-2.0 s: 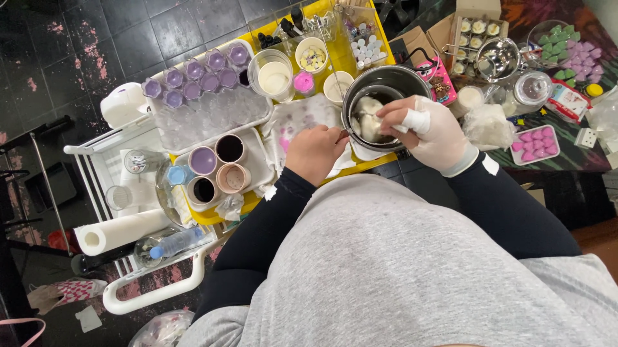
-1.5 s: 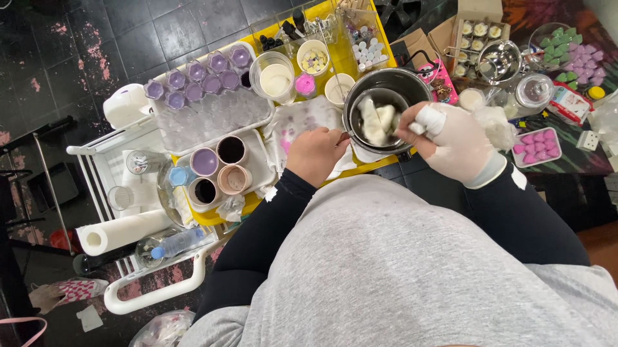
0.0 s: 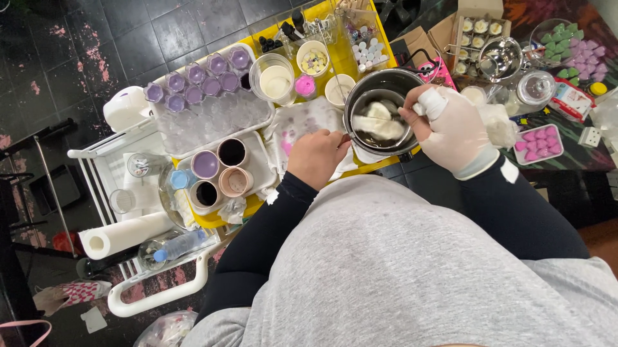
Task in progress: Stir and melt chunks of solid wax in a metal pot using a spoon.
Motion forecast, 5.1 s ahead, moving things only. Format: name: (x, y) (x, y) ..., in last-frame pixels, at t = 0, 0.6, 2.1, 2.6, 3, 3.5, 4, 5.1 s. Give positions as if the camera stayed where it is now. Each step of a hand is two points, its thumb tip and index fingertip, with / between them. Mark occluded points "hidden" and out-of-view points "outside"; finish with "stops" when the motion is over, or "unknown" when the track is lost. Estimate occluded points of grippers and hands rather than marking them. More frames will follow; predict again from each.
thin metal spoon: (394, 117) (382, 113) (386, 115) (372, 136) (393, 118) (378, 117) (372, 137) (389, 117)
right hand: (402, 113)/(408, 106) (395, 117)/(395, 111) (396, 120)/(398, 114) (382, 147)/(377, 136) (403, 122)/(402, 115) (388, 125)/(386, 117) (382, 146)/(382, 136) (406, 120)/(415, 114)

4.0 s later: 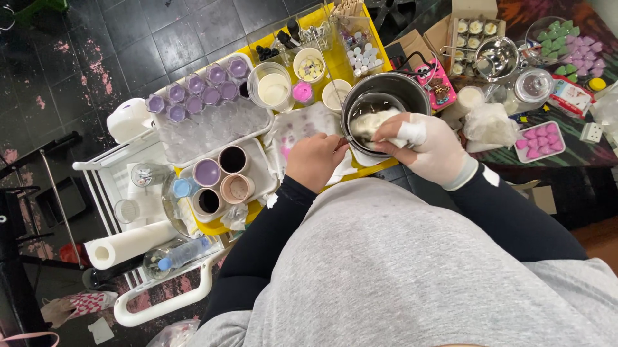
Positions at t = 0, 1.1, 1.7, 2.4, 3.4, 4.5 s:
thin metal spoon: (369, 139) (386, 118) (377, 117) (373, 134) (396, 114) (369, 130)
left hand: (347, 147)/(338, 148) (345, 148)/(338, 141) (331, 154)/(335, 146) (326, 146)/(332, 157) stops
right hand: (379, 147)/(378, 137) (403, 121)/(411, 114) (385, 135)/(386, 128) (382, 146)/(384, 139) (405, 117)/(410, 110) (380, 145)/(380, 138)

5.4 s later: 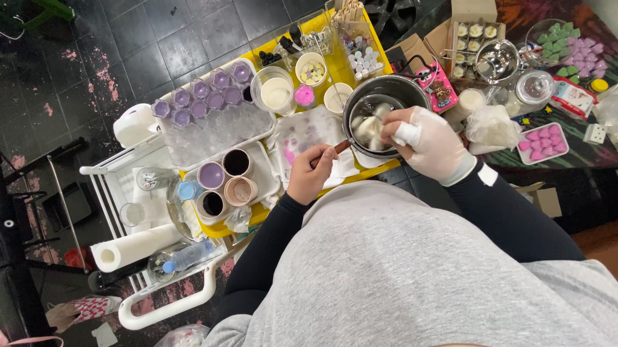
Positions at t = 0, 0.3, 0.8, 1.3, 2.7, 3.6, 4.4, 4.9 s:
thin metal spoon: (378, 123) (389, 138) (385, 121) (371, 123) (373, 123) (391, 120) (393, 130) (382, 121)
right hand: (391, 142)/(388, 137) (397, 143)/(403, 135) (393, 123)/(398, 120) (383, 147)/(380, 140) (387, 143)/(383, 137) (400, 126)/(404, 121) (401, 130)/(405, 124) (392, 134)/(394, 126)

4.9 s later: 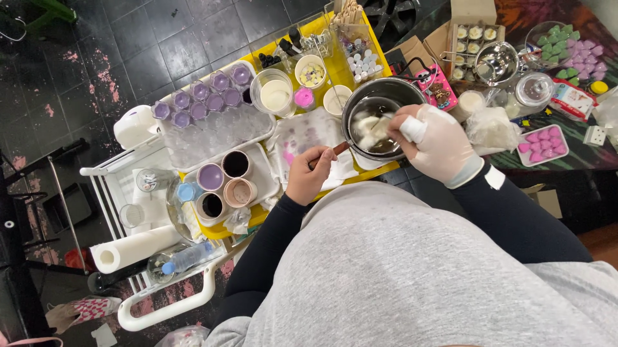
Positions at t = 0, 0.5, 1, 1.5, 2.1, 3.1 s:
thin metal spoon: (381, 121) (371, 132) (381, 139) (383, 126) (386, 122) (375, 133)
right hand: (392, 135)/(394, 127) (381, 149)/(380, 142) (389, 146)/(391, 138) (394, 131)/(397, 127) (397, 126)/(400, 121) (386, 149)/(388, 141)

